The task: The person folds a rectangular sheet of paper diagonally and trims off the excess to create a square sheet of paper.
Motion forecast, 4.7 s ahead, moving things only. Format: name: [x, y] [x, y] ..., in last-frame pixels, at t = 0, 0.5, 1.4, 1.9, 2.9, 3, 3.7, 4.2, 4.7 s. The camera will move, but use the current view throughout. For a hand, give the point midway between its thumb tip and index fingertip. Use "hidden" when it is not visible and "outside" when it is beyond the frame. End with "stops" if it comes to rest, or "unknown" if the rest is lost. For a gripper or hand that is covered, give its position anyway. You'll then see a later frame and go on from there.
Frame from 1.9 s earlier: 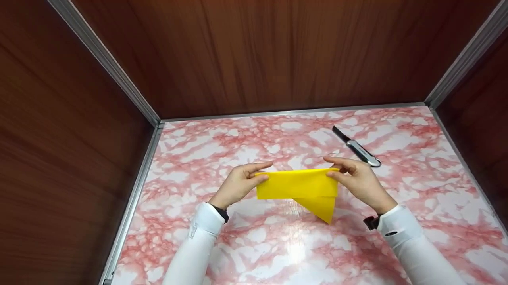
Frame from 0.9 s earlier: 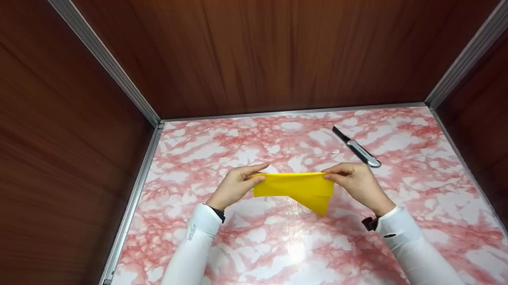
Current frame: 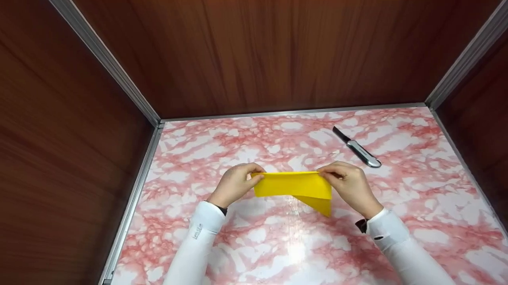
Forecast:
yellow sheet of paper: [298, 186] [291, 189] [291, 193] [291, 195] [292, 190] [292, 189] [292, 185] [293, 184] [295, 181]
left hand: [270, 173] [299, 171] [304, 175] [303, 176] [295, 180] [295, 180] [289, 180] [287, 179] [283, 178]
right hand: [323, 170] [310, 170] [306, 173] [304, 176] [309, 176] [310, 176] [314, 174] [318, 172] [323, 171]

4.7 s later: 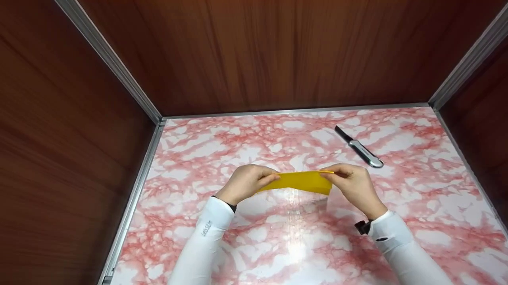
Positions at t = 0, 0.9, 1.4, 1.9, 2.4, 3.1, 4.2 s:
yellow sheet of paper: [297, 180] [300, 181] [302, 180] [305, 180] [296, 188] [292, 191] [299, 193]
left hand: [284, 177] [279, 177] [275, 176] [272, 173] [295, 173] [301, 176] [314, 177]
right hand: [325, 171] [333, 171] [337, 169] [336, 171] [316, 175] [313, 176] [312, 180]

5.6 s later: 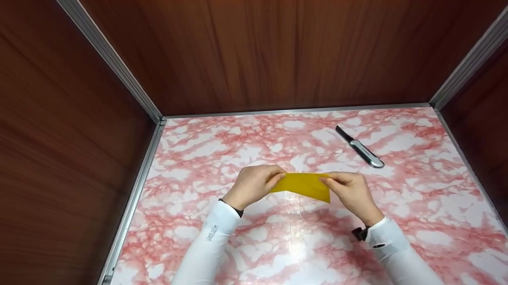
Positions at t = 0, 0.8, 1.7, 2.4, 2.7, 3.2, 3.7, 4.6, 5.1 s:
yellow sheet of paper: [298, 184] [302, 181] [306, 179] [308, 179] [307, 179] [305, 180] [301, 190] [299, 197] [300, 199]
left hand: [289, 174] [276, 171] [266, 167] [265, 166] [264, 165] [263, 161] [260, 163] [295, 193] [300, 198]
right hand: [326, 175] [332, 174] [338, 173] [340, 173] [338, 172] [337, 171] [327, 179] [322, 184] [324, 183]

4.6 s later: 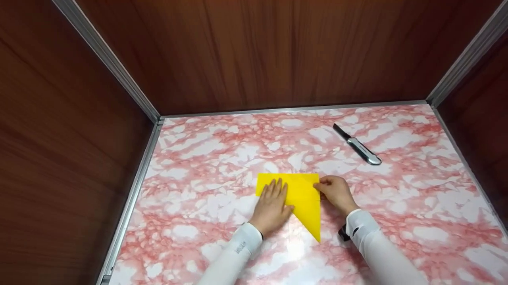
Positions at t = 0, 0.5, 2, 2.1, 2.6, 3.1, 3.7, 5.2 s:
right hand: [319, 182] [321, 181] [315, 191] [315, 192] [314, 203] [308, 209] [302, 210] [354, 158]

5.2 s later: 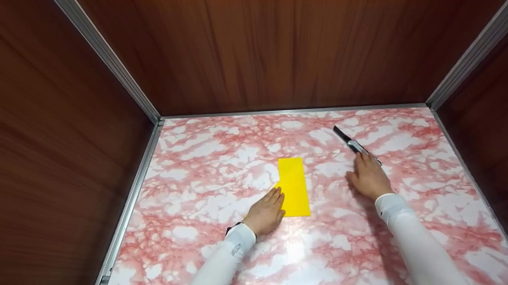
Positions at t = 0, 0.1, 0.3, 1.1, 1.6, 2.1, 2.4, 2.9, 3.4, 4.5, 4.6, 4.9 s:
black and silver utility knife: [357, 147] [358, 148] [358, 148] [350, 167] [346, 182] [346, 193] [346, 193] [345, 192] [343, 193] [335, 206] stops
right hand: [355, 160] [361, 158] [362, 158] [357, 180] [357, 198] [358, 208] [357, 199] [353, 195] [350, 197] [344, 208] stops

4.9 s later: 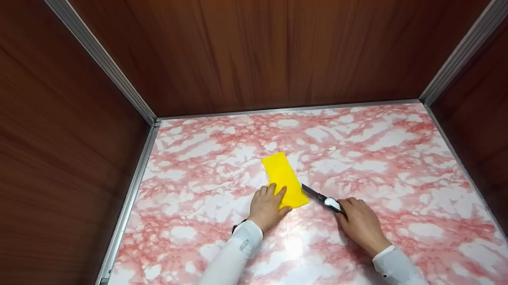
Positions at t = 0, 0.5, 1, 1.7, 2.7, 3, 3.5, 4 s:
black and silver utility knife: [332, 203] [332, 204] [333, 204] [331, 211] [326, 205] [323, 202] stops
left hand: [292, 194] [292, 191] [283, 186] [288, 184] [286, 184] [288, 184] [291, 188] [291, 189]
right hand: [340, 205] [341, 207] [341, 206] [340, 211] [336, 203] [333, 202] stops

